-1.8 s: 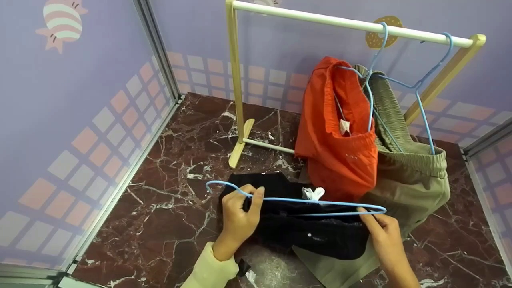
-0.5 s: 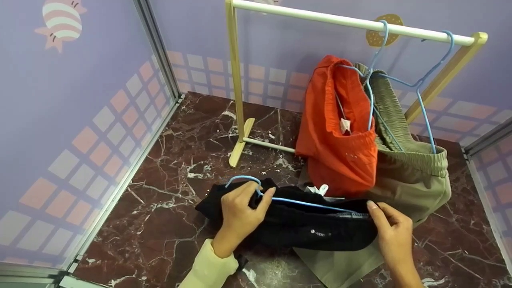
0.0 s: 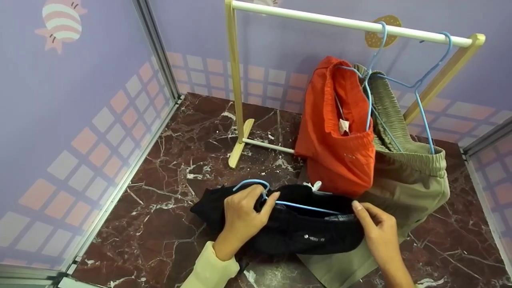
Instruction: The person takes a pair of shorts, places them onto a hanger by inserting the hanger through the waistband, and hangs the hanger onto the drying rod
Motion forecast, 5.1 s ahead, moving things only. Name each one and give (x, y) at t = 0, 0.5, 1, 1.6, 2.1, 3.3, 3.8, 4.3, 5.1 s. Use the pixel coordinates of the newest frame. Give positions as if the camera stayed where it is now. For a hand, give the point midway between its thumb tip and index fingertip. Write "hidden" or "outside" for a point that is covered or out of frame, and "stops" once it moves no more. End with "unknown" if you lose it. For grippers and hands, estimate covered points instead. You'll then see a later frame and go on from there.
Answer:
black shorts: (286, 227) (281, 230) (278, 232) (276, 230) (279, 232) (283, 234) (287, 233) (292, 231) (300, 230)
light blue wire hanger: (274, 202) (273, 202) (271, 200) (266, 197) (269, 202) (276, 200) (287, 197) (298, 195) (307, 192)
left hand: (268, 192) (269, 194) (265, 193) (262, 190) (265, 194) (271, 196) (267, 195) (262, 194) (255, 192)
right hand: (350, 201) (337, 199) (327, 202) (318, 212) (320, 212) (327, 214) (340, 213) (348, 213) (359, 212)

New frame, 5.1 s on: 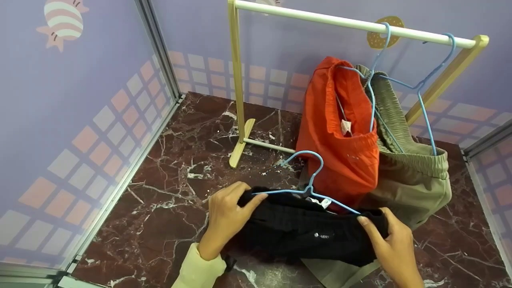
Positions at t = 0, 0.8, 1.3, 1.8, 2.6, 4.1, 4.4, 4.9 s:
black shorts: (302, 230) (300, 234) (303, 233) (306, 230) (306, 231) (308, 226) (309, 217) (308, 203)
light blue wire hanger: (308, 193) (311, 197) (317, 195) (316, 189) (314, 190) (325, 180) (331, 174) (332, 155)
left hand: (256, 192) (258, 195) (258, 193) (247, 193) (247, 193) (251, 169) (255, 170) (270, 176)
right hand: (361, 213) (344, 214) (351, 213) (357, 213) (361, 213) (364, 226) (363, 222) (355, 211)

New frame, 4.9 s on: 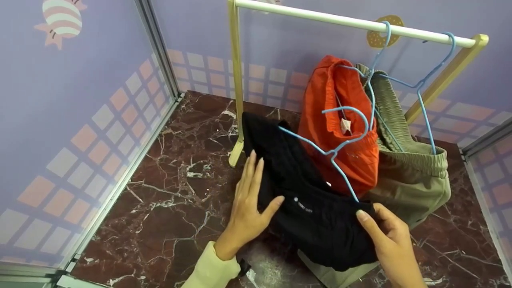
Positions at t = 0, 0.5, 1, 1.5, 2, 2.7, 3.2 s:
black shorts: (308, 202) (304, 180) (303, 161) (299, 143) (294, 131) (286, 117) hidden
light blue wire hanger: (332, 154) (326, 132) (323, 110) (322, 91) (314, 75) (305, 57) hidden
left hand: (270, 175) (280, 183) (291, 191) (294, 194) (295, 198) (290, 201) unknown
right hand: (354, 210) (340, 194) (331, 175) (324, 155) (314, 136) (308, 115) unknown

